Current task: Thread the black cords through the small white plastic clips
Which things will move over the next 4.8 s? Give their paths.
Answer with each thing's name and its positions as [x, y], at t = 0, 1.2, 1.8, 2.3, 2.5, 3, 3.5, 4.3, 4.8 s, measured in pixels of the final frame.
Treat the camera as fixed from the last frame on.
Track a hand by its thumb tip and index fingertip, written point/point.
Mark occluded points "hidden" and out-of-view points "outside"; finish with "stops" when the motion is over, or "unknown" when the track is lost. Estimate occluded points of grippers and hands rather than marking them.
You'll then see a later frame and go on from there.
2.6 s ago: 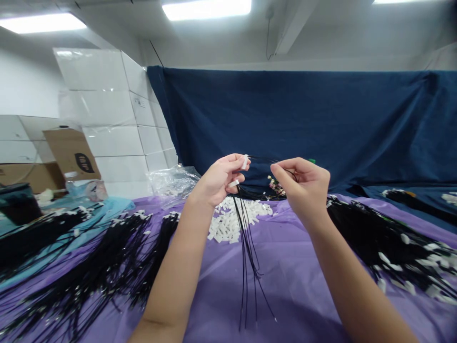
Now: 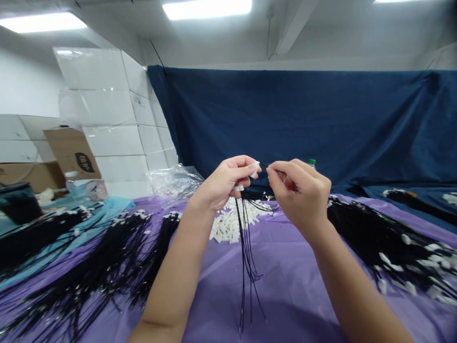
small white plastic clip: [256, 170] [238, 157] [237, 156] [240, 157] [240, 157] [240, 158] [242, 160] [251, 161] [252, 161]
left hand: [263, 166]/[258, 173] [246, 157]/[242, 158] [244, 155]/[241, 157] [245, 155]/[243, 159] [246, 156]/[244, 159] [247, 156]/[244, 159] [248, 157]/[244, 162] [258, 158]/[255, 164] [258, 158]/[255, 161]
right hand: [277, 169]/[269, 175] [252, 194]/[246, 197] [246, 192]/[241, 197] [244, 191]/[248, 199] [247, 185]/[254, 196] [277, 161]/[272, 158] [353, 135]/[343, 143] [276, 165]/[275, 174] [276, 165]/[273, 174]

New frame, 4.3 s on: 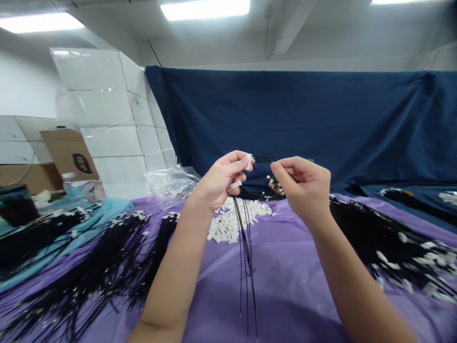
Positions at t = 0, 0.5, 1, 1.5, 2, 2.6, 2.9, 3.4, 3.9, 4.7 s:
small white plastic clip: [248, 161] [250, 161] [249, 160] [254, 160] [255, 163] [256, 164] [258, 165] [257, 166] [236, 157] [235, 156]
left hand: [255, 158]/[252, 164] [256, 159]/[252, 162] [255, 158]/[252, 160] [259, 161]/[259, 163] [260, 160]/[258, 166] [262, 162]/[260, 170] [264, 163]/[261, 170] [263, 163]/[261, 172] [245, 156]/[242, 158] [242, 154]/[240, 158]
right hand: [274, 166]/[272, 174] [273, 165]/[270, 175] [270, 166]/[267, 175] [276, 165]/[278, 176] [274, 167]/[272, 169] [275, 168]/[270, 168] [275, 169]/[270, 169] [274, 168]/[268, 169] [264, 184]/[262, 186] [252, 195]/[247, 190]

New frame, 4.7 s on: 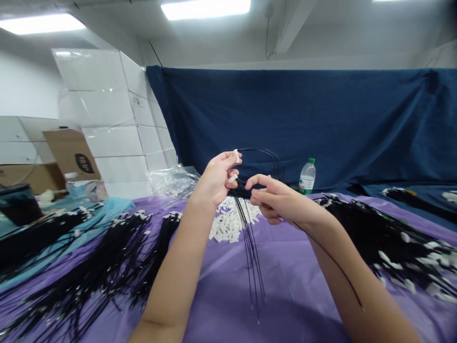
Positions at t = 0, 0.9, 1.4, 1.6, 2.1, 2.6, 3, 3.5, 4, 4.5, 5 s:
small white plastic clip: [236, 155] [246, 160] [253, 164] [253, 164] [254, 164] [254, 164] [254, 164] [257, 166] [257, 167] [250, 162] [236, 154]
left hand: [243, 153]/[241, 157] [253, 158]/[249, 162] [259, 161]/[254, 169] [259, 162]/[255, 168] [260, 161]/[256, 167] [260, 162]/[256, 166] [261, 163]/[258, 165] [264, 163]/[261, 169] [262, 165]/[260, 171] [256, 160]/[253, 165] [242, 152]/[238, 155]
right hand: [253, 194]/[248, 189] [324, 144]/[311, 132] [273, 171]/[267, 172] [273, 171]/[267, 172] [274, 172]/[267, 171] [273, 172]/[269, 178] [275, 172]/[268, 176] [278, 169]/[270, 176] [278, 170]/[268, 176] [277, 168]/[270, 163] [256, 200]/[233, 196]

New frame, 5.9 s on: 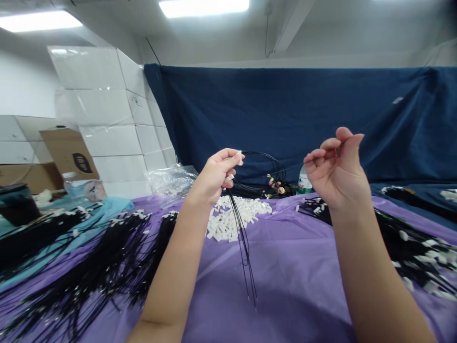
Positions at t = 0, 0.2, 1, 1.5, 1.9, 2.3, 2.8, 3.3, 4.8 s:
bunch of black cords: [235, 204] [236, 203] [236, 204] [236, 203] [235, 203] [237, 205] [238, 204] [242, 188] [242, 199]
small white plastic clip: [240, 157] [242, 158] [249, 160] [249, 160] [252, 164] [256, 166] [253, 161] [232, 147] [240, 153]
left hand: [245, 155]/[241, 160] [248, 155]/[244, 160] [254, 159]/[251, 162] [255, 159]/[252, 162] [258, 161]/[256, 167] [262, 164]/[259, 171] [257, 159]/[256, 163] [236, 144]/[236, 145] [244, 150]/[240, 153]
right hand: [348, 132]/[327, 133] [288, 158]/[286, 155] [273, 166]/[272, 171] [274, 166]/[273, 171] [274, 166]/[270, 168] [273, 165]/[268, 171] [274, 165]/[273, 162] [237, 192]/[237, 197] [228, 196]/[237, 206]

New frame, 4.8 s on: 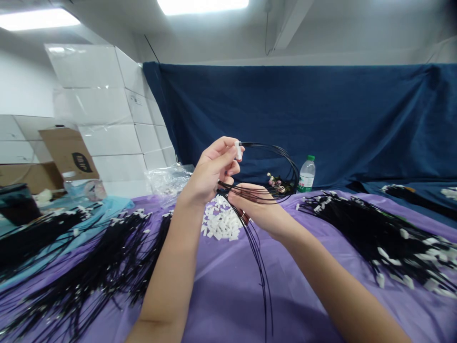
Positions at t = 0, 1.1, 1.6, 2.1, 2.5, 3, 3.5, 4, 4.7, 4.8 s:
bunch of black cords: [241, 197] [229, 197] [234, 198] [234, 199] [234, 199] [234, 199] [236, 202] [239, 199] [243, 188] [243, 188]
small white plastic clip: [239, 151] [219, 148] [239, 155] [241, 158] [241, 160] [242, 160] [250, 163] [246, 158] [239, 152] [240, 153]
left hand: [243, 148]/[239, 151] [224, 147]/[220, 151] [243, 152]/[239, 159] [246, 155]/[242, 165] [247, 156]/[244, 166] [246, 157]/[245, 167] [255, 161]/[254, 165] [251, 155]/[249, 163] [244, 150]/[243, 155] [244, 150]/[244, 156]
right hand: [227, 195]/[236, 204] [303, 190]/[293, 188] [298, 159]/[287, 166] [270, 179]/[267, 186] [271, 180]/[265, 187] [268, 177]/[264, 184] [264, 175]/[261, 184] [271, 170]/[264, 168] [244, 196]/[239, 201] [245, 197]/[239, 201]

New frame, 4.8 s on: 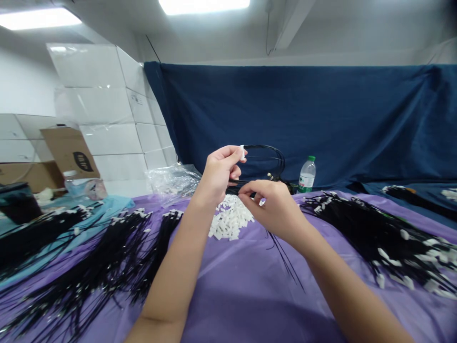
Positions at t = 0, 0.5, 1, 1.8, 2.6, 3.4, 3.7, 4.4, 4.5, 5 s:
bunch of black cords: [245, 188] [245, 188] [246, 195] [248, 193] [248, 196] [247, 197] [249, 201] [247, 195] [245, 193] [246, 187]
small white plastic clip: [242, 152] [246, 154] [244, 154] [243, 153] [248, 154] [250, 155] [259, 161] [244, 152] [239, 150] [239, 149]
left hand: [246, 150]/[246, 156] [251, 152]/[249, 160] [249, 151]/[247, 159] [248, 151]/[247, 158] [253, 151]/[251, 161] [255, 153]/[254, 157] [264, 159]/[263, 163] [248, 150]/[249, 155] [242, 148]/[244, 152] [244, 148]/[244, 150]
right hand: [247, 197]/[241, 201] [247, 196]/[245, 200] [254, 187]/[246, 184] [292, 155]/[292, 157] [276, 169]/[275, 175] [273, 170]/[269, 176] [270, 170]/[265, 173] [274, 179]/[270, 174] [263, 191]/[261, 196] [247, 200]/[240, 204]

